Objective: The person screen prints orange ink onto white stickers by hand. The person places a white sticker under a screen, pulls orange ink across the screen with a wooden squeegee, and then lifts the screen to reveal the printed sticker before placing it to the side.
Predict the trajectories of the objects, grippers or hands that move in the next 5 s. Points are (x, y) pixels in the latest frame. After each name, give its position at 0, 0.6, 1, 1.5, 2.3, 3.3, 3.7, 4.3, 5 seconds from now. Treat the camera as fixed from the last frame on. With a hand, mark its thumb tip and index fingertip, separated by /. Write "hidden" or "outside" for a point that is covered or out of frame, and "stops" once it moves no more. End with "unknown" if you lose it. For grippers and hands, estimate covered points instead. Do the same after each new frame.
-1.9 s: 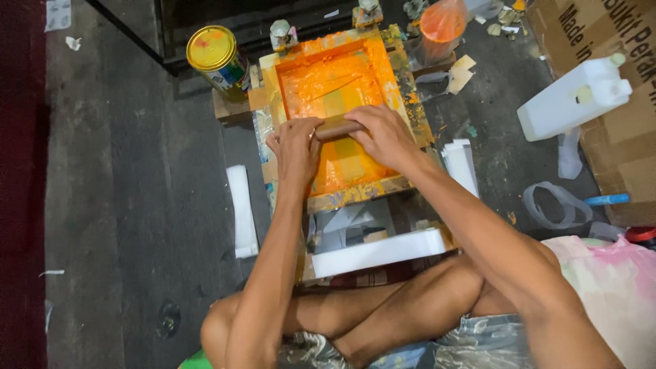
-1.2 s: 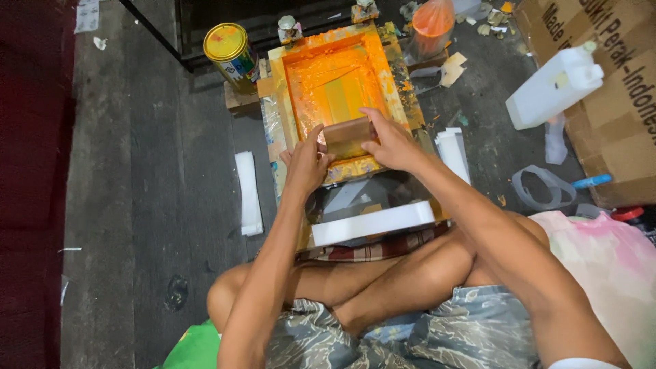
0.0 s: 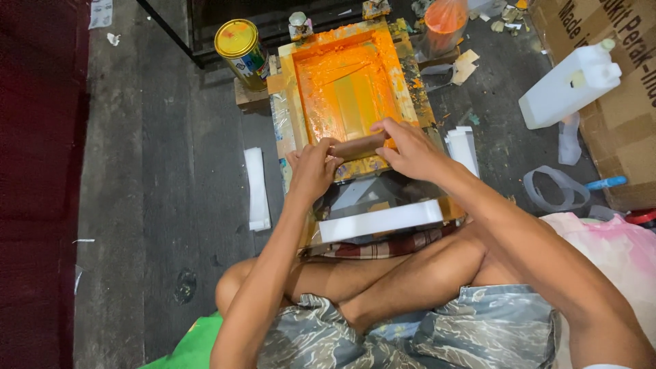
wooden squeegee: (358, 147) (347, 97) (354, 131) (361, 138) (410, 113) stops
wooden printing screen with orange ink: (346, 96) (346, 96) (346, 96) (346, 96) (349, 102) (347, 62) (349, 70) (347, 101) (353, 108)
translucent white sticker strip: hidden hidden hidden hidden hidden (350, 139) (346, 156) (356, 158) (245, 188)
left hand: (336, 162)/(337, 147) (324, 108)/(325, 96) (332, 142)/(335, 132) (338, 151)/(321, 136) (316, 185)/(289, 151) (285, 112)/(243, 81) (289, 125)/(247, 89) (315, 187)/(282, 150) (239, 181)/(244, 184)
right hand: (380, 150)/(372, 131) (363, 100)/(363, 84) (377, 132)/(372, 121) (371, 143)/(371, 139) (387, 187)/(387, 186) (379, 188)/(361, 177) (385, 184)/(365, 177) (414, 110)/(399, 91) (248, 218)/(237, 213)

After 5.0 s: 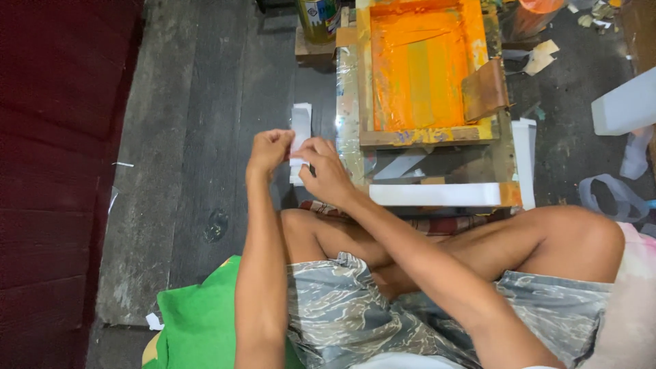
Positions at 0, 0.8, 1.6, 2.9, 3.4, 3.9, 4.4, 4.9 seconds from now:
translucent white sticker strip: hidden hidden hidden hidden hidden hidden (448, 188) (425, 162)
stack of white sticker strips: (435, 195) (435, 195) (435, 195) (435, 195) (435, 195) (456, 198) (490, 205) (490, 205)
left hand: (292, 132)/(295, 136) (291, 151)/(293, 155) (308, 154)/(302, 165) (307, 155)/(302, 164) (335, 140)/(338, 136) (412, 194)/(411, 185) (414, 184)/(412, 184) (447, 187)/(437, 180)
right hand: (303, 167)/(294, 159) (316, 161)/(315, 156) (314, 169)/(315, 163) (315, 172)/(317, 165) (385, 157)/(375, 144) (466, 197)/(462, 187) (479, 188)/(482, 184) (489, 166)/(483, 153)

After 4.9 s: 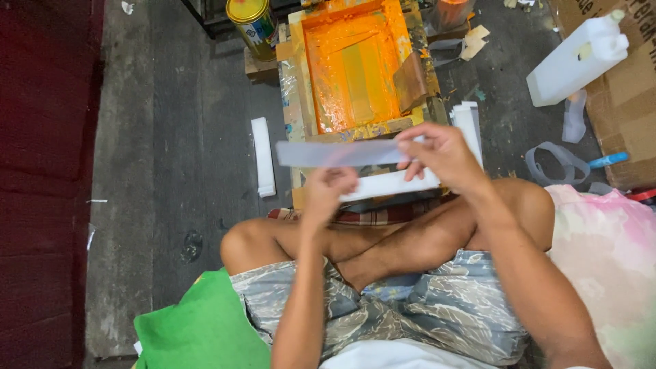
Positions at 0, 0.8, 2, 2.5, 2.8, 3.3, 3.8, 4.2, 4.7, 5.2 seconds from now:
wooden printing screen with orange ink: (355, 72) (355, 72) (355, 72) (355, 72) (355, 72) (355, 72) (355, 72) (355, 71) (355, 39) (356, 33)
translucent white sticker strip: (346, 154) (402, 149) (348, 167) (372, 156) (372, 150) (398, 148) (397, 153) (406, 153) (372, 116) (366, 108)
left hand: (365, 173)/(360, 168) (350, 160)/(356, 148) (363, 155)/(369, 146) (320, 161)/(327, 150) (298, 148)/(297, 133) (358, 165)/(360, 162) (334, 152)/(337, 148) (315, 150)/(302, 141) (293, 92)/(285, 91) (290, 78)/(281, 79)
right hand: (402, 148)/(396, 138) (361, 161)/(363, 181) (402, 173)/(403, 135) (419, 151)/(414, 142) (438, 137)/(431, 129) (451, 134)/(441, 127) (458, 136)/(450, 127) (456, 147)/(453, 136) (399, 137)/(409, 129) (379, 161)/(374, 151)

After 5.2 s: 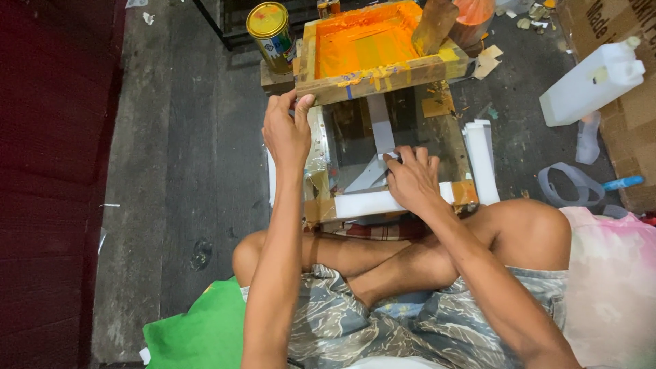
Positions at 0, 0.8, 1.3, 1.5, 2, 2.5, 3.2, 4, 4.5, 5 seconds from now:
wooden printing screen with orange ink: (375, 51) (375, 49) (375, 49) (375, 49) (374, 51) (374, 50) (375, 71) (372, 88) stops
translucent white sticker strip: (380, 123) (377, 121) (376, 121) (376, 122) (376, 122) (376, 122) (381, 146) hidden hidden hidden
left hand: (310, 94)/(301, 94) (309, 88)/(301, 87) (309, 86)/(300, 86) (309, 87)/(301, 87) (309, 89)/(302, 87) (310, 89)/(302, 88) (321, 130)/(312, 127) (331, 164)/(315, 152) (365, 223)/(368, 195) (360, 208)/(366, 196)
right hand: (392, 176)/(387, 165) (390, 172)/(381, 160) (390, 173)/(382, 161) (390, 173)/(381, 161) (390, 173)/(383, 162) (390, 173)/(382, 161) (406, 177)/(397, 168) (407, 177)/(397, 170) (430, 211)/(414, 187) (426, 200)/(418, 191)

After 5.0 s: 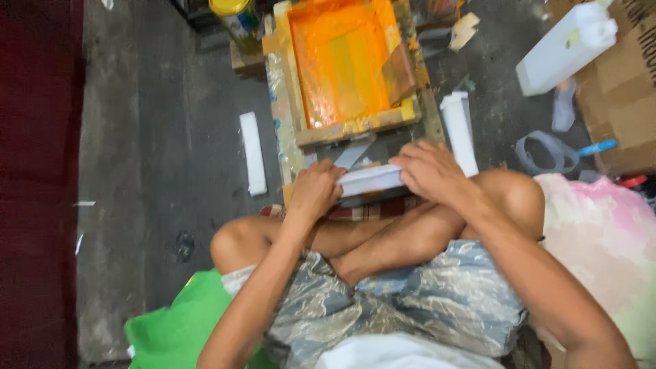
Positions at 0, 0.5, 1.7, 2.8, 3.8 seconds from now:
stack of white sticker strips: (369, 180) (373, 184) (362, 156) stops
left hand: (338, 188)/(344, 175) (341, 205)/(343, 177) (322, 172)/(328, 158) (318, 175)/(320, 161) (312, 170)/(313, 154)
right hand: (403, 175)/(395, 167) (404, 191)/(396, 168) (404, 155)/(395, 147) (427, 158)/(415, 134) (416, 146)/(409, 135)

